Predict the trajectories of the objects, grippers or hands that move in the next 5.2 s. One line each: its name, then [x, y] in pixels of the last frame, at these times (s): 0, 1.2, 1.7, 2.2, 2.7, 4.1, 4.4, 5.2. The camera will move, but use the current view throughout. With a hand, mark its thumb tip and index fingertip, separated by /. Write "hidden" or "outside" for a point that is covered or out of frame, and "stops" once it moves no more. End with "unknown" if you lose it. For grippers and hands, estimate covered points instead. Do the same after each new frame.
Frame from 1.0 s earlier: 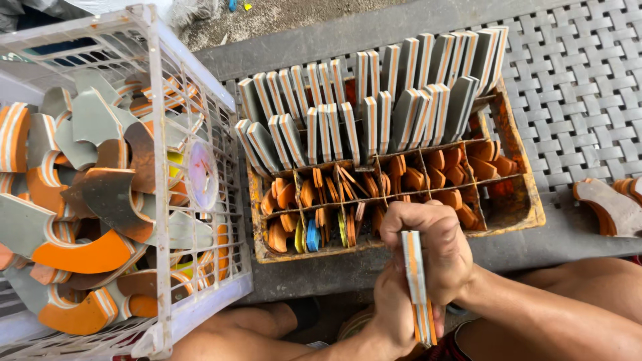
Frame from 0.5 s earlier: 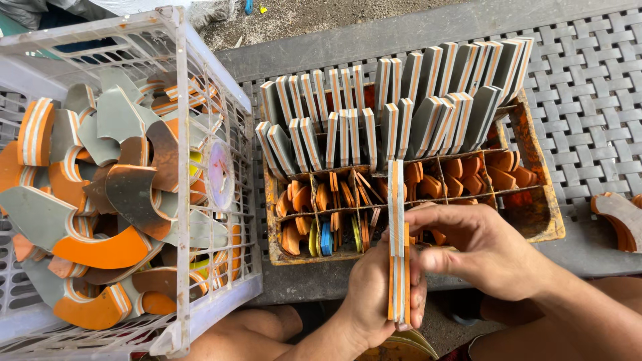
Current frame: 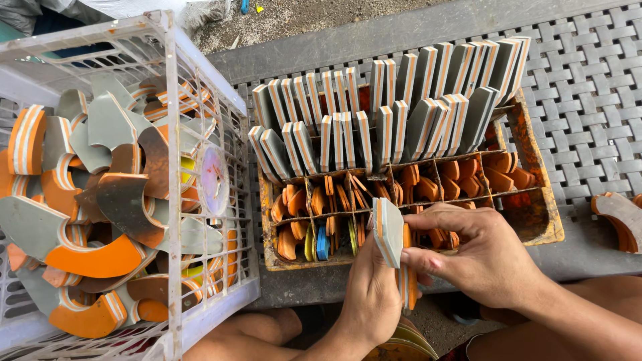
grey and orange layered curved assembly: [396, 253] [396, 244] [140, 137] [65, 149] stops
grey layered curved piece: [478, 119] [478, 119] [478, 119] [478, 119] [478, 119] [460, 188] [453, 184] [381, 180]
left hand: [383, 237]/[416, 247] [380, 235]/[412, 239] [127, 200]/[189, 140] [409, 246]/[397, 251] [406, 228]/[401, 230] [423, 237]/[425, 209] [409, 234]/[414, 208] [396, 213]/[406, 194]
right hand: [408, 255]/[401, 224] [406, 251]/[403, 212] [484, 191]/[469, 168] [534, 165]/[532, 153] [511, 148]/[515, 121] [488, 168]/[515, 171] [481, 217]/[466, 168] [550, 157]/[546, 145]

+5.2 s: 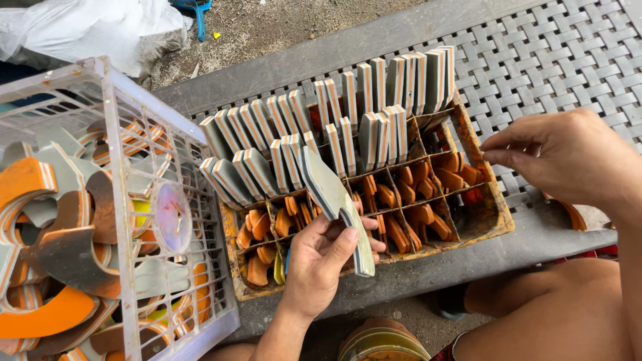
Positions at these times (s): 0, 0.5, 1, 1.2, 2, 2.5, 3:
grey layered curved piece: [333, 199] [318, 205] [311, 207] [312, 207] [316, 205] [317, 203] [329, 203]
flat orange curved piece: hidden hidden hidden hidden hidden [458, 167] [461, 180]
left hand: [352, 229]/[363, 207] [336, 235]/[355, 206] [330, 235]/[351, 209] [330, 237]/[351, 211] [334, 237]/[355, 212] [336, 236]/[357, 210] [344, 235]/[363, 209]
right hand: [493, 156]/[489, 144] [470, 172]/[474, 159] [426, 185]/[429, 161] [426, 186]/[434, 160] [428, 188]/[444, 166] [481, 151]/[478, 128] [477, 140]/[434, 138]

